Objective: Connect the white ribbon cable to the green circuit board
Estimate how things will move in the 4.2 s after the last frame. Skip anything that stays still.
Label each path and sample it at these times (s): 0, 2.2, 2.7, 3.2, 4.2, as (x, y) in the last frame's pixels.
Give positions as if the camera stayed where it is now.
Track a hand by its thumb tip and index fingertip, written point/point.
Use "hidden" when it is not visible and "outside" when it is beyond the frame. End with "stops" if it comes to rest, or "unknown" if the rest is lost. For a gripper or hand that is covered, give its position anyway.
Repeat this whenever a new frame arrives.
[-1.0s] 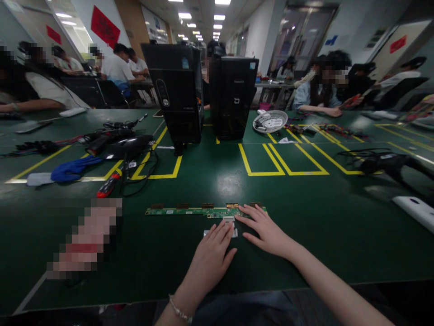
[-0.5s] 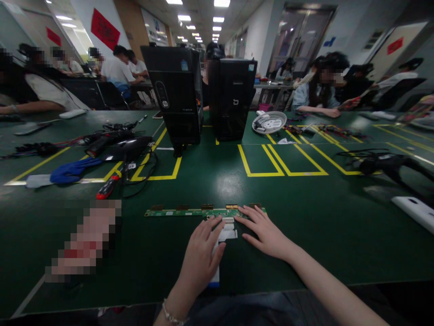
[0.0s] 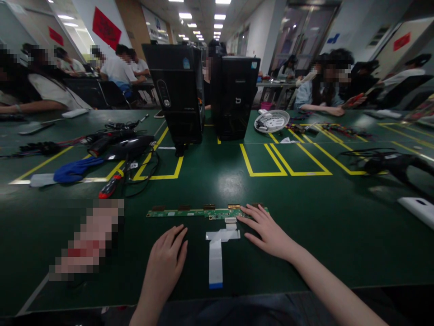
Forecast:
long green circuit board: (208, 213) hidden (372, 209) stops
white ribbon cable: (216, 250) hidden hidden (329, 215) (210, 254)

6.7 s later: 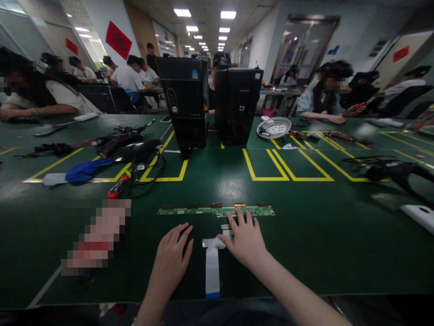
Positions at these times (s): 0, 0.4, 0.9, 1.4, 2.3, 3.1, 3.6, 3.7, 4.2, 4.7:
white ribbon cable: (213, 256) (213, 256) (226, 240) (224, 246) stops
left hand: (190, 240)/(192, 227) (190, 240)/(193, 228) (234, 255)/(237, 235) (246, 263)/(243, 234) (246, 258)/(242, 233) (247, 258)/(242, 233) (248, 260)/(242, 233) (247, 258)/(242, 232) (245, 256)/(241, 232) (242, 254)/(241, 232)
right hand: (216, 235)/(228, 212) (233, 230)/(234, 208) (254, 233)/(246, 215) (251, 241)/(243, 220) (251, 243)/(242, 222) unknown

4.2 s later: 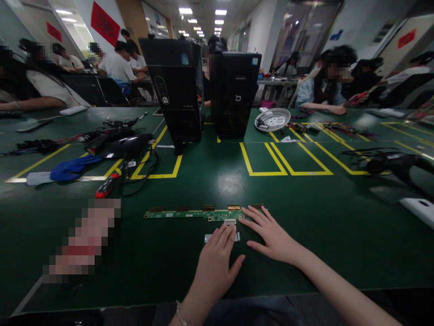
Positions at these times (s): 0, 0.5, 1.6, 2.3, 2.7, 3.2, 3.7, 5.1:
long green circuit board: (207, 214) (207, 216) (207, 219) (266, 206) (336, 207) (367, 205) (369, 207) (376, 210)
white ribbon cable: (218, 245) (218, 244) (216, 251) (267, 236) (313, 209) (334, 196) (335, 196) (218, 259)
left hand: (241, 254)/(237, 229) (238, 252)/(237, 230) (183, 242)/(185, 230) (185, 241)/(186, 227) stops
right hand: (248, 243)/(238, 220) (247, 243)/(238, 220) (240, 250)/(228, 228) (287, 241)/(277, 222) (333, 224)/(332, 213) (351, 208)/(356, 206) (352, 208)/(358, 207) (230, 280)/(219, 251)

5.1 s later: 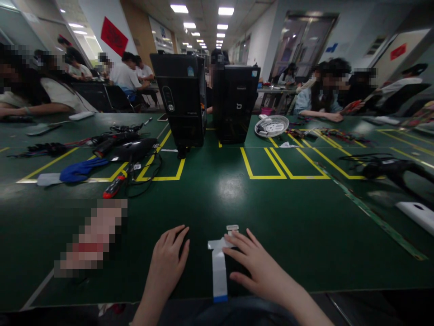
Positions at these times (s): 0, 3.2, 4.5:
long green circuit board: (366, 209) (330, 205) (213, 216)
white ribbon cable: (220, 259) (209, 254) (220, 244)
left hand: (187, 240)/(189, 227) (187, 239)/(189, 227) (227, 252)/(231, 235)
right hand: (231, 278)/(220, 250) (347, 220)/(349, 214) (245, 229)/(242, 213)

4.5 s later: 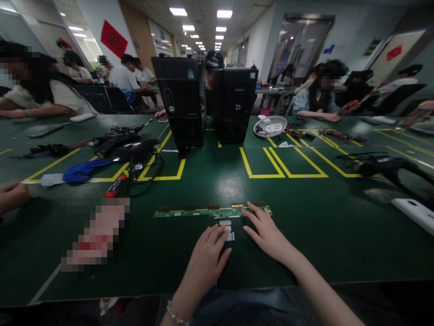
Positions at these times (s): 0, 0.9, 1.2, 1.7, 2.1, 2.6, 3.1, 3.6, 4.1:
white ribbon cable: (221, 241) (221, 244) (221, 245) (221, 244) (220, 244) (220, 245) (218, 255) (218, 249) (218, 250)
left hand: (227, 248)/(232, 232) (239, 253)/(239, 230) (239, 252)/(240, 231) (237, 249)/(239, 230) (236, 248)/(238, 230) (237, 251)/(238, 229) (234, 243)/(240, 230) (191, 242)/(198, 231) (192, 241)/(198, 231)
right hand: (245, 226)/(242, 211) (245, 238)/(238, 218) (245, 238)/(238, 219) (245, 238)/(238, 219) (245, 240)/(238, 219) (245, 241)/(238, 219) (245, 240)/(238, 219) (245, 238)/(238, 218) (239, 248)/(230, 228)

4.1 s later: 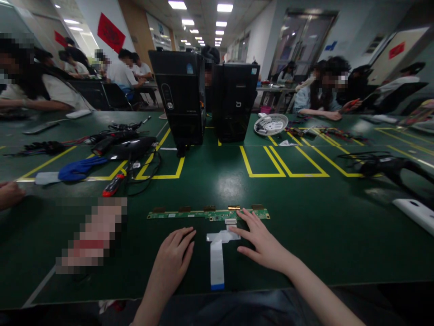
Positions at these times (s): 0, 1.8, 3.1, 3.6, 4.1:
long green circuit board: (209, 215) (350, 201) (366, 208) stops
white ribbon cable: (217, 251) (333, 208) (340, 209) (341, 212) (339, 226)
right hand: (239, 249)/(230, 228) (352, 223)/(356, 217) (360, 217)/(374, 223) (352, 220)/(355, 217) (344, 222)/(341, 217)

